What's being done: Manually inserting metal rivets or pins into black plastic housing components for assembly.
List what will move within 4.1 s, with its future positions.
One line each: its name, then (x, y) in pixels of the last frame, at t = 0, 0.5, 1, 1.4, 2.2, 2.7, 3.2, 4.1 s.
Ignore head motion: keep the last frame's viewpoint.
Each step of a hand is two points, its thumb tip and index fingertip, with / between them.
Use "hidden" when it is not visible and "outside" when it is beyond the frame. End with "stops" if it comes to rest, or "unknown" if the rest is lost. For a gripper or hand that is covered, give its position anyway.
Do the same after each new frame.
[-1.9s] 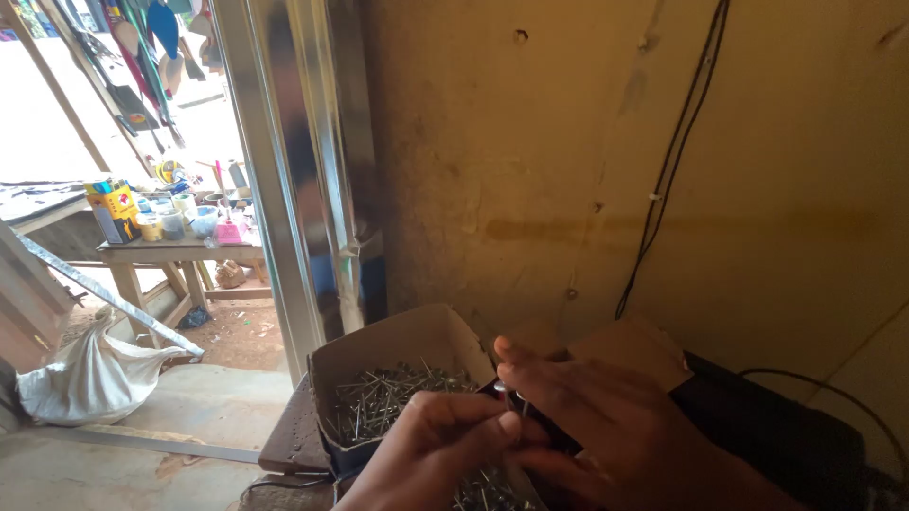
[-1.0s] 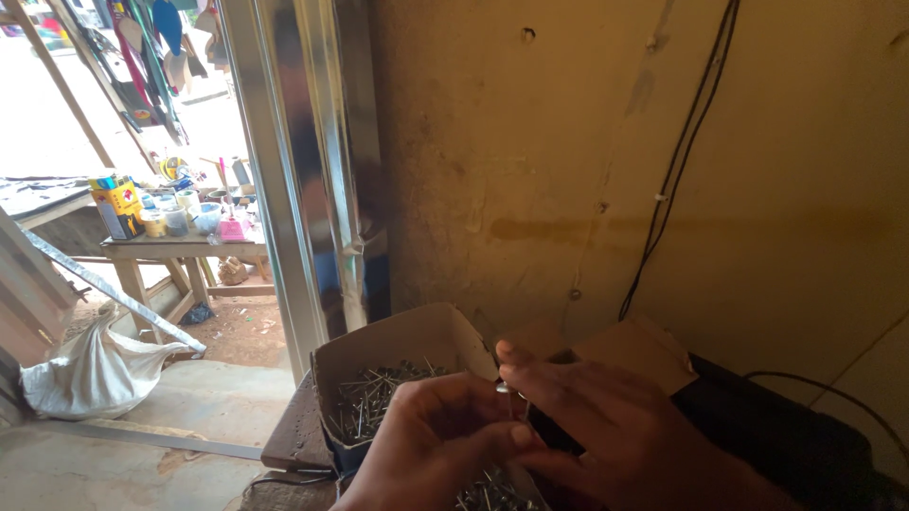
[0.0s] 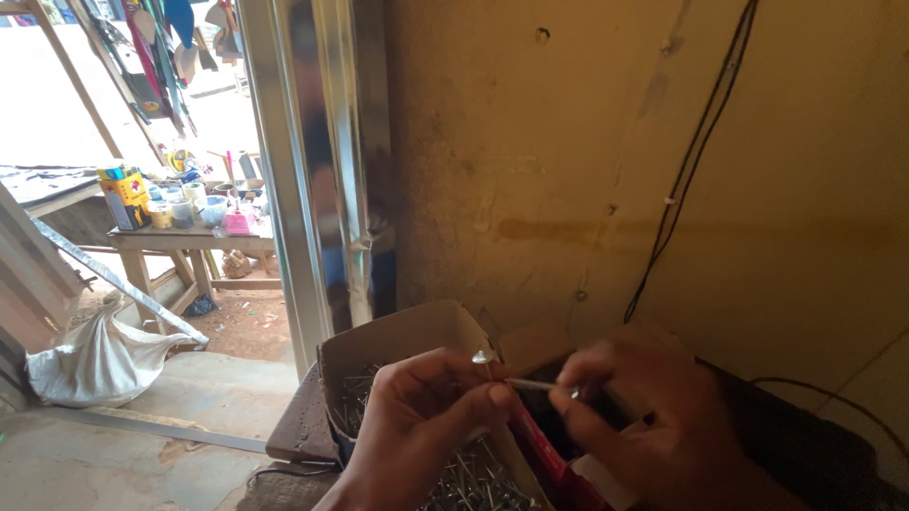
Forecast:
silver dome-headed nail: (487, 368) (500, 374) (484, 358) (492, 363) (499, 366) (498, 369) (492, 359) (457, 349)
silver dome-headed nail: (540, 386) (540, 385) (526, 386) (528, 386) (520, 386) (531, 384) (542, 372) (553, 357)
left hand: (496, 394)/(503, 380) (506, 403)/(513, 390) (491, 383)/(495, 374) (492, 387)/(496, 378) (494, 388)/(507, 374) (493, 393)/(503, 380) (481, 378)/(492, 363) (467, 371)/(450, 314)
right hand: (566, 405)/(574, 386) (562, 396)/(568, 377) (549, 427)/(552, 399) (547, 415)/(558, 391) (546, 417)/(549, 392) (556, 401)/(558, 385) (571, 379)/(567, 362) (558, 398)/(570, 387)

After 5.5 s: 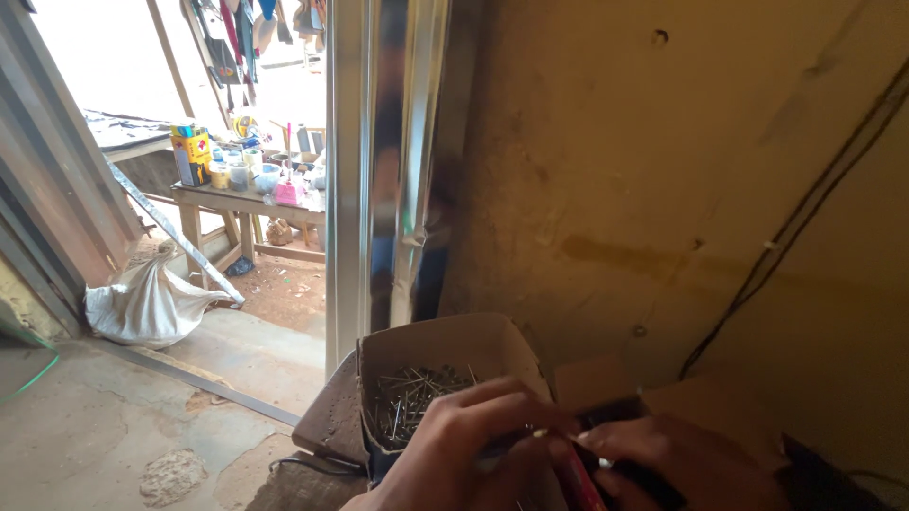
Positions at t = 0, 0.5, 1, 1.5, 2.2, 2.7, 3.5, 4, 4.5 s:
silver dome-headed nail: (537, 433) (547, 425) (545, 427) (548, 421) (545, 428) (542, 436) (528, 396) (520, 372) (461, 348)
silver dome-headed nail: (575, 439) (569, 441) (578, 425) (574, 423) (563, 427) (561, 437) (619, 386) (587, 416) (667, 330)
left hand: (553, 446)/(563, 429) (546, 443)/(548, 419) (544, 444)/(550, 418) (548, 441)/(554, 404) (544, 441)/(550, 417) (552, 454)/(548, 427) (487, 375)/(496, 360) (515, 399)/(514, 385) (465, 347)/(467, 318)
right hand: (602, 474)/(598, 440) (600, 475)/(595, 441) (609, 474)/(602, 437) (605, 478)/(599, 452) (596, 485)/(581, 443) (598, 505)/(579, 456) (637, 446)/(621, 412) (627, 478)/(612, 451) (677, 413)/(661, 354)

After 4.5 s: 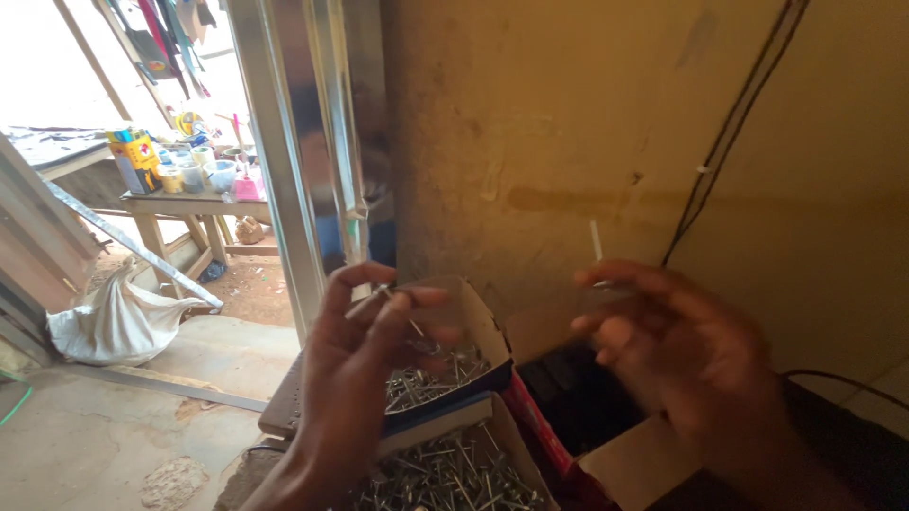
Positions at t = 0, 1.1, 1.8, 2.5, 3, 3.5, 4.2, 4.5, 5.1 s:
silver dome-headed nail: (396, 302) (421, 276) (385, 302) hidden hidden hidden hidden hidden hidden
left hand: (399, 301)/(399, 271) (394, 295)/(403, 283) (398, 306)/(407, 255) (482, 460)/(510, 433) outside (513, 510)/(551, 484) outside outside (492, 459)/(509, 449)
right hand: (613, 331)/(597, 278) (587, 363)/(572, 327) (590, 371)/(577, 348) (589, 362)/(576, 341) (578, 368)/(571, 350) (575, 380)/(565, 363) (568, 383)/(561, 364) (567, 387)/(559, 366) (562, 403)/(554, 380)

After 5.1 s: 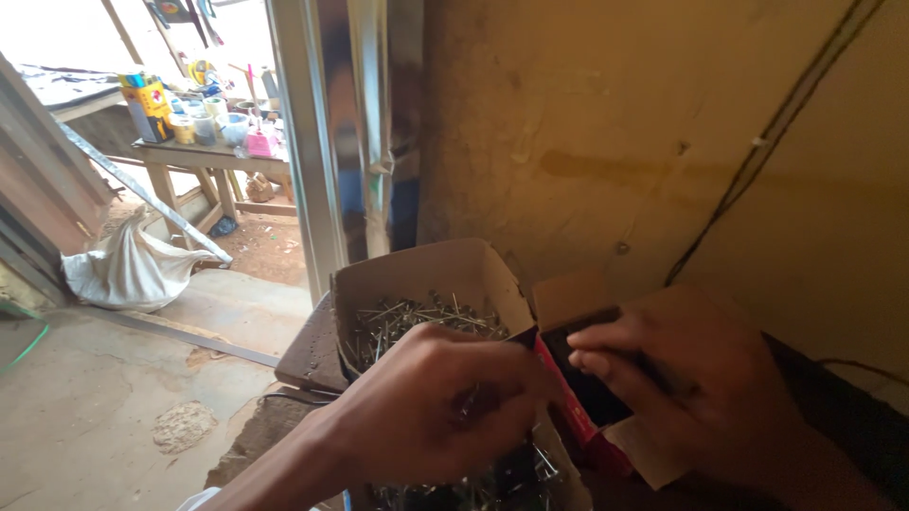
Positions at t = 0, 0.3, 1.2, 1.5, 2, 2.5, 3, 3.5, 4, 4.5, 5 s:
black hinged slotted hasp: (517, 457) (512, 427) (557, 349) (551, 324) (569, 296) (563, 338) (546, 339) (536, 337) (556, 318) (512, 299) (516, 303)
left hand: (518, 416)/(536, 408) (503, 363)/(532, 362) (530, 346)/(549, 304) (519, 331)/(521, 258) (517, 337)/(528, 274) (536, 367)/(544, 298) (529, 372)/(538, 302) (532, 369)/(532, 307) (534, 360)/(532, 293) (503, 325)/(502, 262) (502, 318)/(502, 250)
right hand: (592, 367)/(585, 343) (594, 377)/(592, 353) (597, 389)/(591, 340) (594, 360)/(599, 334) (608, 337)/(602, 293) (618, 350)/(595, 308) (624, 347)/(581, 310) (616, 348)/(590, 308) (604, 341)/(592, 310) (605, 345)/(592, 309) (613, 336)/(606, 317)

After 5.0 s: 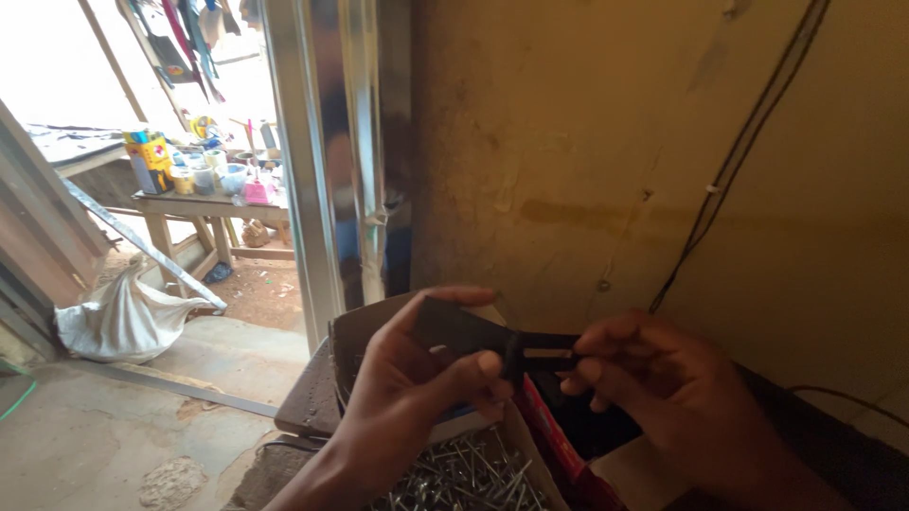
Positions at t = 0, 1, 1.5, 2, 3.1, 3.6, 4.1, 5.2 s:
black hinged slotted hasp: (503, 343) (515, 346) (511, 365) (528, 366) (497, 322) (420, 232) outside (592, 73)
left hand: (489, 359)/(488, 296) (511, 381)/(512, 317) (502, 398)/(511, 346) (512, 399)/(507, 314) (465, 334)/(439, 257) (394, 153)/(382, 92) outside (621, 82)/outside
right hand: (595, 372)/(588, 353) (606, 361)/(600, 334) (572, 391)/(568, 350) (574, 408)/(574, 370) (578, 405)/(578, 356) (616, 227)/(615, 185) (752, 121)/(750, 98) (657, 193)/(660, 133)

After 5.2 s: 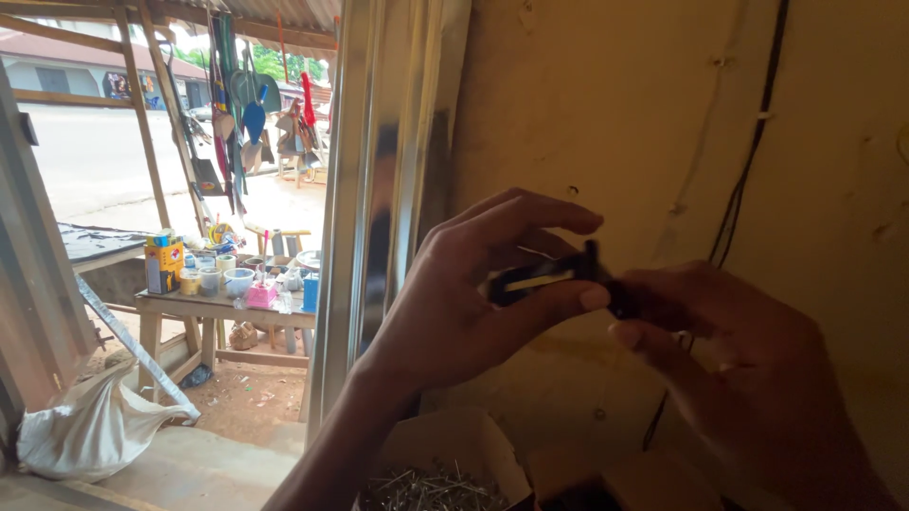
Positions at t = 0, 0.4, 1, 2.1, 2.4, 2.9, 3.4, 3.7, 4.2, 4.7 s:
black hinged slotted hasp: (579, 270) (622, 264) (613, 238) (657, 279) (608, 225) (654, 218) (639, 239) stops
left hand: (597, 300)/(594, 226) (600, 312)/(606, 208) (591, 290)/(583, 216) (599, 279)/(583, 251) (548, 224)/(528, 223) (697, 351)/(599, 178) (657, 332)/(603, 202) (658, 333)/(601, 200) (658, 335)/(603, 206) (657, 334)/(605, 208)
right hand: (620, 338)/(621, 297) (662, 308)/(662, 269) (716, 284)/(707, 257) (787, 262)/(787, 241) (653, 339)/(652, 319) (669, 328)/(674, 280) (676, 329)/(668, 280) stops

